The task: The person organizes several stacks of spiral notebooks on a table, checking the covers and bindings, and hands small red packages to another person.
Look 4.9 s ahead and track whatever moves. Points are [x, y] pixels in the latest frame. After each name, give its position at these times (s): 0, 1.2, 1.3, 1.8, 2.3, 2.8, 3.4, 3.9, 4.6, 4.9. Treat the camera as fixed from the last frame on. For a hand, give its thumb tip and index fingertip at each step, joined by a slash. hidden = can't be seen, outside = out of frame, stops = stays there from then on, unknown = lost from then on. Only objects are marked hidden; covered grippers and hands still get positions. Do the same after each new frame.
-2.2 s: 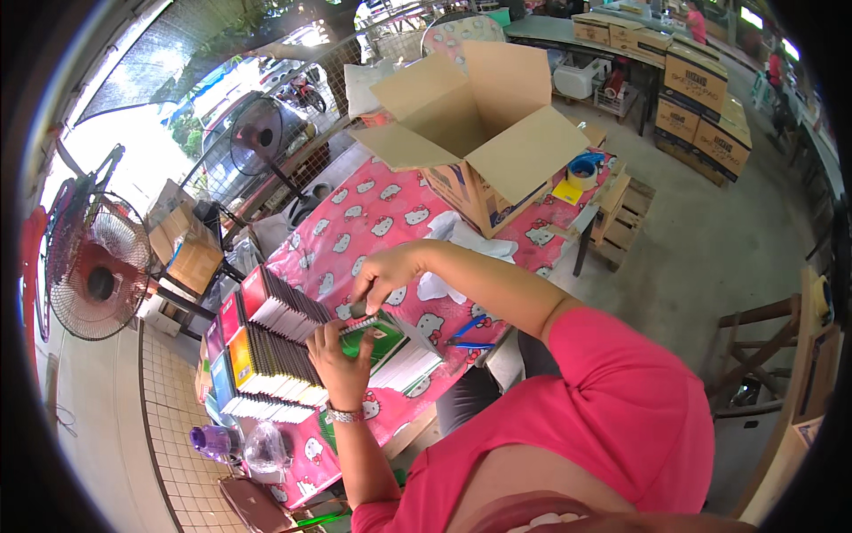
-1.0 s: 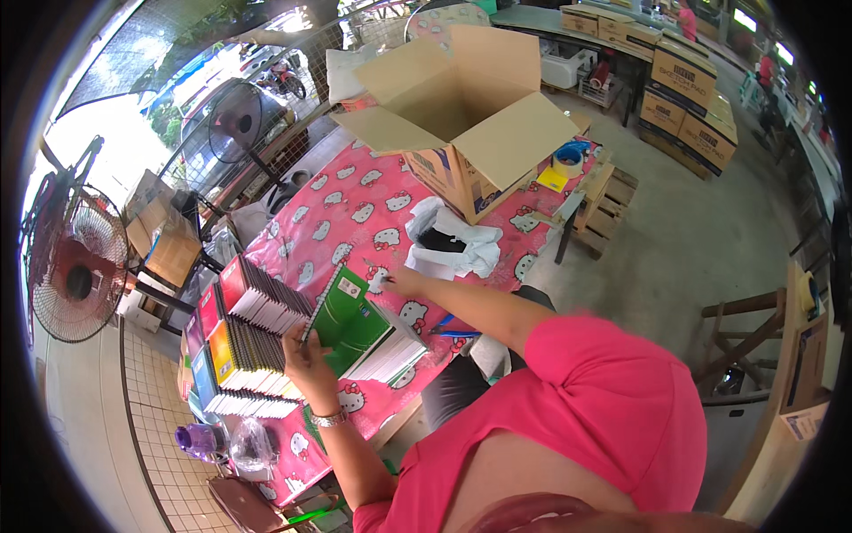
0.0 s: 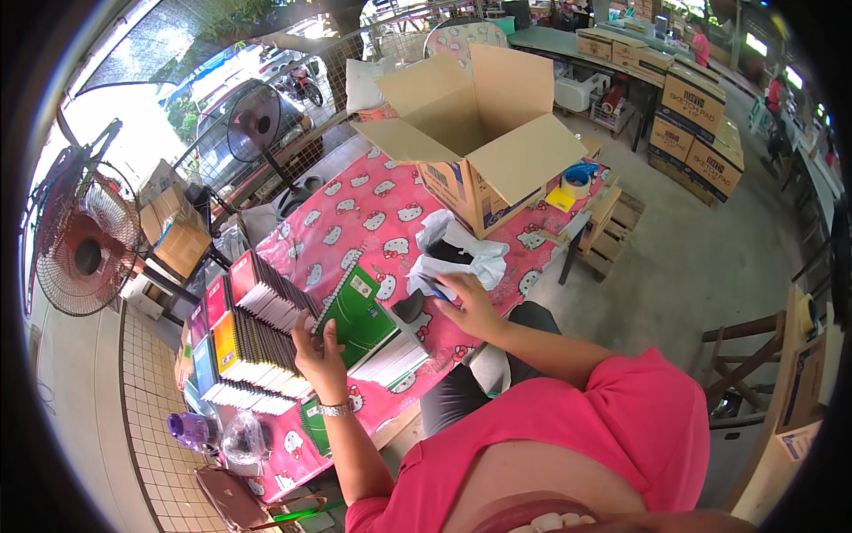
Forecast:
green spiral notebook: [347, 302] [352, 299] [353, 301] [355, 295] [342, 311] [337, 307] [334, 311] [330, 317] [325, 425] [324, 415]
blue-handled pliers: [437, 289] [358, 336] [360, 337] [364, 332] [333, 353] [339, 358] [335, 353] [318, 358] [441, 332] [445, 326]
left hand: [320, 321]/[316, 316] [328, 335]/[321, 317] [329, 336]/[322, 317] [333, 334]/[325, 318] [341, 327]/[331, 317] [341, 332]/[330, 318] [343, 332]/[331, 318] [341, 334]/[329, 321] [309, 408]/[302, 395] [324, 417]/[306, 401]
right hand: [439, 310]/[438, 280] [368, 347]/[346, 319] [370, 347]/[349, 320] [370, 349]/[359, 336] [384, 337]/[356, 313] [378, 346]/[364, 334] [376, 351]/[363, 323] [379, 338]/[353, 327] [441, 315]/[436, 305] [454, 246]/[458, 237]

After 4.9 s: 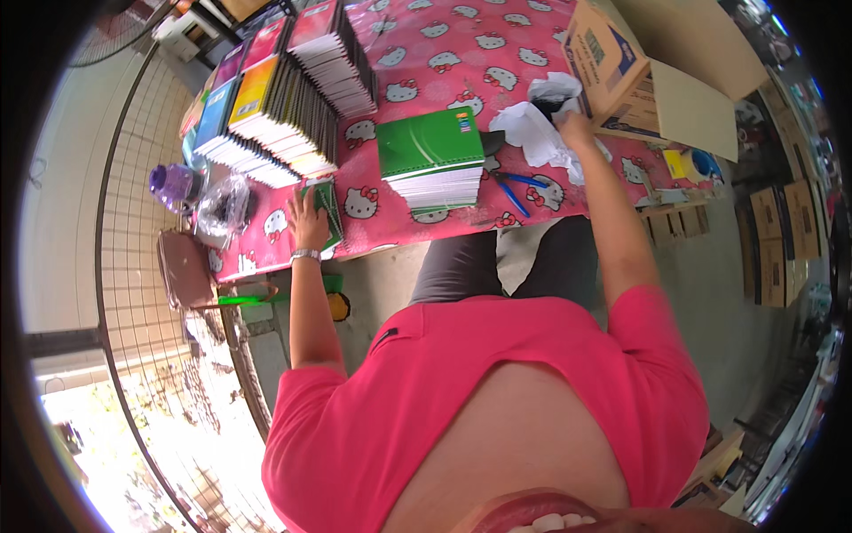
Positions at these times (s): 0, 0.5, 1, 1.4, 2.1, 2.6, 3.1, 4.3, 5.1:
green spiral notebook: [429, 141] [419, 141] [426, 129] [429, 134] [431, 135] [421, 141] [436, 136] [433, 141] [447, 130]
dark gray rubber pad: [491, 141] [491, 141] [491, 141] [491, 141] [491, 141] [491, 141] [468, 158] [483, 86] [493, 147]
black spiral binding coil: hidden hidden hidden [488, 97] [476, 111] [457, 114] [505, 121] [501, 129] [476, 107]
left hand: [320, 214]/[309, 190] [445, 176]/[448, 154] [442, 112]/[445, 99] [449, 119]/[446, 109] [457, 121]/[452, 105] [441, 128]/[436, 113] [461, 129]/[451, 112] [447, 129]/[440, 107] [445, 113]/[428, 102]
right hand: [550, 118]/[558, 113] [535, 120]/[537, 116] [549, 114]/[543, 106] [495, 103]/[488, 91] [484, 118]/[467, 101] [460, 103]/[452, 84] [467, 155]/[462, 139] [486, 91]/[453, 74] [471, 106]/[478, 102]

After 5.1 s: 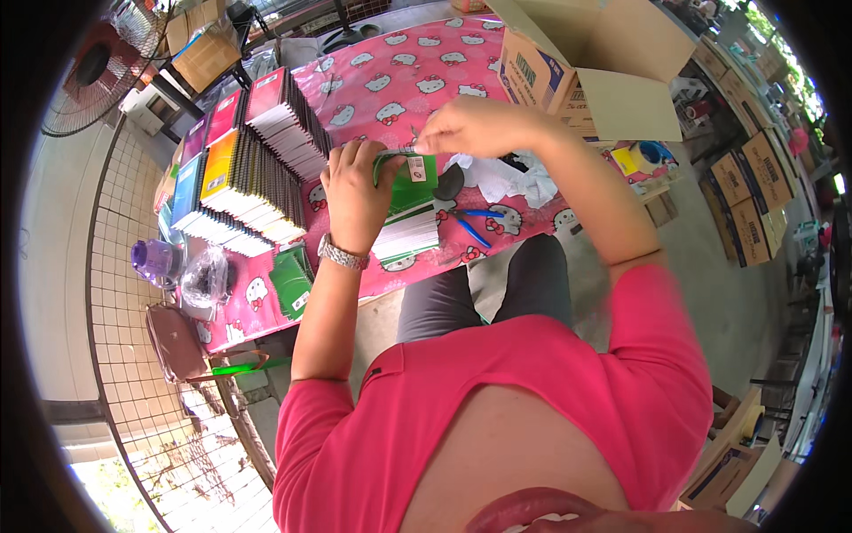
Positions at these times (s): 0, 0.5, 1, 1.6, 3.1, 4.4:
green spiral notebook: [403, 176] [394, 178] [394, 178] [394, 181] [393, 188] [380, 188]
dark gray rubber pad: [450, 183] [450, 183] [450, 183] hidden [416, 145] [381, 137]
black spiral binding coil: [423, 151] [411, 150] [406, 151] [411, 158] [438, 167] [375, 163]
left hand: [396, 161]/[379, 153] [388, 165]/[370, 158] [386, 165]/[371, 157] [388, 168]/[373, 159] [401, 173]/[366, 160] [360, 175]/[341, 164]
right hand: [418, 151]/[425, 146] [406, 158]/[413, 138] [415, 163]/[419, 147] [406, 169]/[411, 149] [435, 146]/[393, 128] [390, 144]/[367, 130]

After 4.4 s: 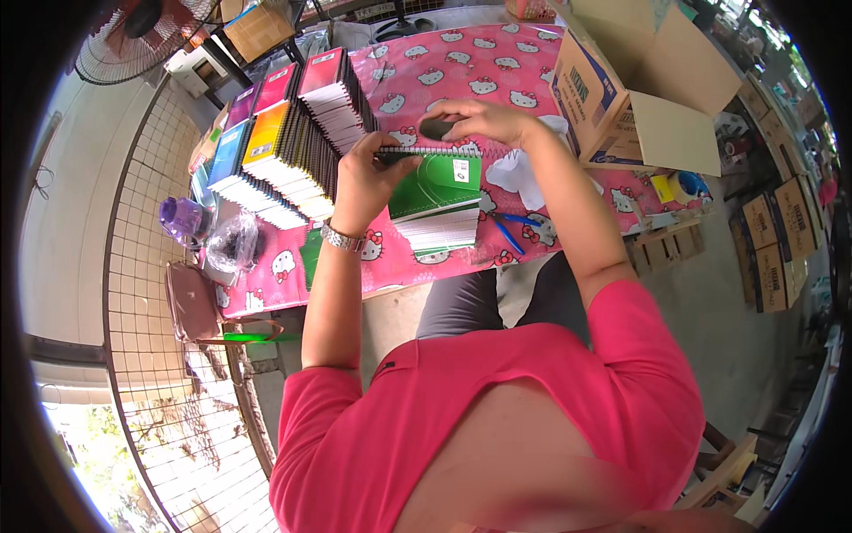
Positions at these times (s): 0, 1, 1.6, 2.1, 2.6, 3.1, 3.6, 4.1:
green spiral notebook: [433, 177] [440, 150] [431, 150] [418, 135] [328, 248] stops
blue-handled pliers: [507, 227] [428, 199] [424, 200] [427, 218] [509, 223] [539, 222] stops
dark gray rubber pad: [438, 128] hidden hidden hidden [499, 191] stops
black spiral binding coil: [430, 152] [433, 123] [429, 132] [410, 126] hidden hidden hidden hidden
black spiral binding coil: hidden hidden hidden hidden hidden hidden [492, 136] [483, 153]
left hand: [415, 162]/[396, 147] [412, 154]/[398, 154] [397, 167]/[394, 155] [380, 172]/[380, 159] [309, 274]/[297, 272] [453, 208]/[454, 189] [437, 157]/[440, 145] [446, 158]/[443, 148]
right hand: [447, 136]/[425, 119] [439, 214]/[439, 167] [435, 217]/[435, 172] [434, 210]/[415, 191] [513, 225]/[514, 208] [538, 167]/[545, 160] [501, 140]/[490, 125] [483, 159]/[476, 145]

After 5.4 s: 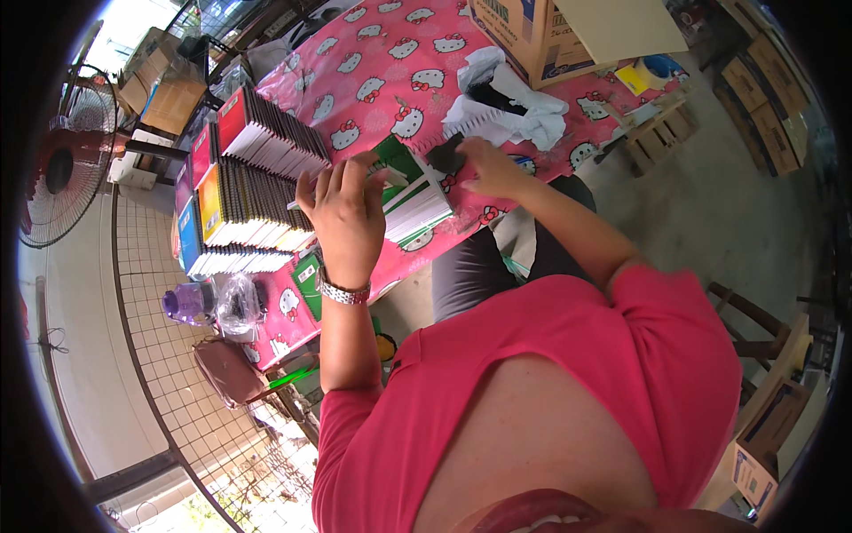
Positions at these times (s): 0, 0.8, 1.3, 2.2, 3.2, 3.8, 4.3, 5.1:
green spiral notebook: [382, 173] [375, 172] [371, 180] [371, 180] [367, 142] [271, 237] [319, 276] [330, 281]
blue-handled pliers: [486, 181] [486, 181] [486, 181] [486, 181] [376, 199] [451, 146] [502, 189] [502, 189]
dark gray rubber pad: [446, 156] [393, 131] [382, 115] [356, 134] hidden [443, 163] stops
black spiral binding coil: [446, 135] [446, 136] [378, 157] [358, 158] [353, 130] [269, 237] hidden hidden
left hand: [378, 171]/[371, 163] [395, 160]/[360, 151] [379, 167]/[353, 153] [346, 173]/[327, 163] [334, 173]/[327, 168] [255, 276]/[244, 272] [317, 265]/[301, 251] [396, 192]/[395, 172]
right hand: [465, 182]/[458, 154] [408, 126]/[377, 129] [389, 133]/[367, 139] [356, 136]/[344, 149] [384, 208]/[365, 164] [449, 158]/[448, 126] [484, 90]/[484, 88] [458, 53]/[459, 54]

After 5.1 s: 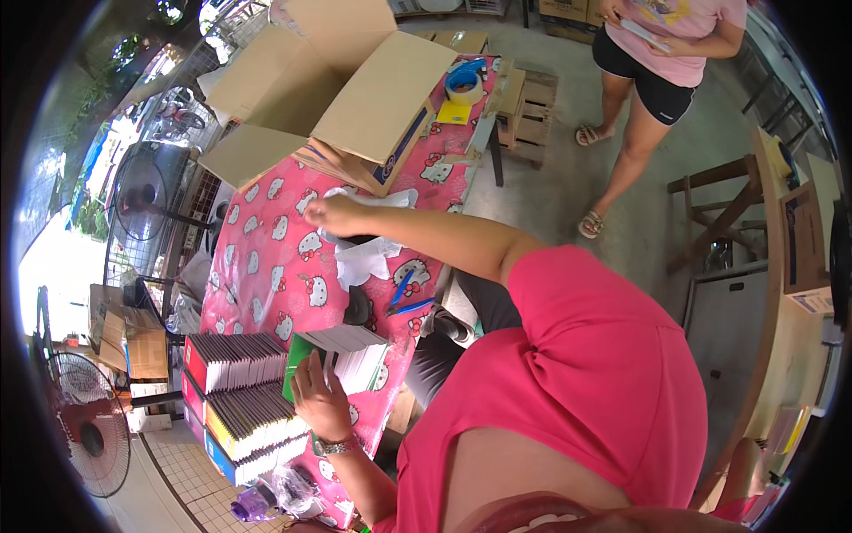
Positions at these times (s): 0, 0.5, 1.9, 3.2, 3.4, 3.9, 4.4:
green spiral notebook: [300, 364] [300, 378] [275, 348] [293, 369] [293, 371] [294, 370] [293, 363]
black spiral binding coil: hidden hidden [285, 315] [280, 338] [277, 341] [280, 347] hidden
left hand: [325, 367]/[315, 353] [276, 376]/[271, 365] [267, 357]/[259, 345] [278, 354]/[273, 354] [277, 355]/[271, 354] [280, 358]/[270, 357] [308, 367]/[297, 364]
right hand: [305, 220]/[309, 216] [300, 355]/[293, 357] [263, 309]/[287, 324] [290, 335]/[278, 339] [284, 333]/[271, 336] [288, 346]/[275, 347] [372, 172]/[368, 168]

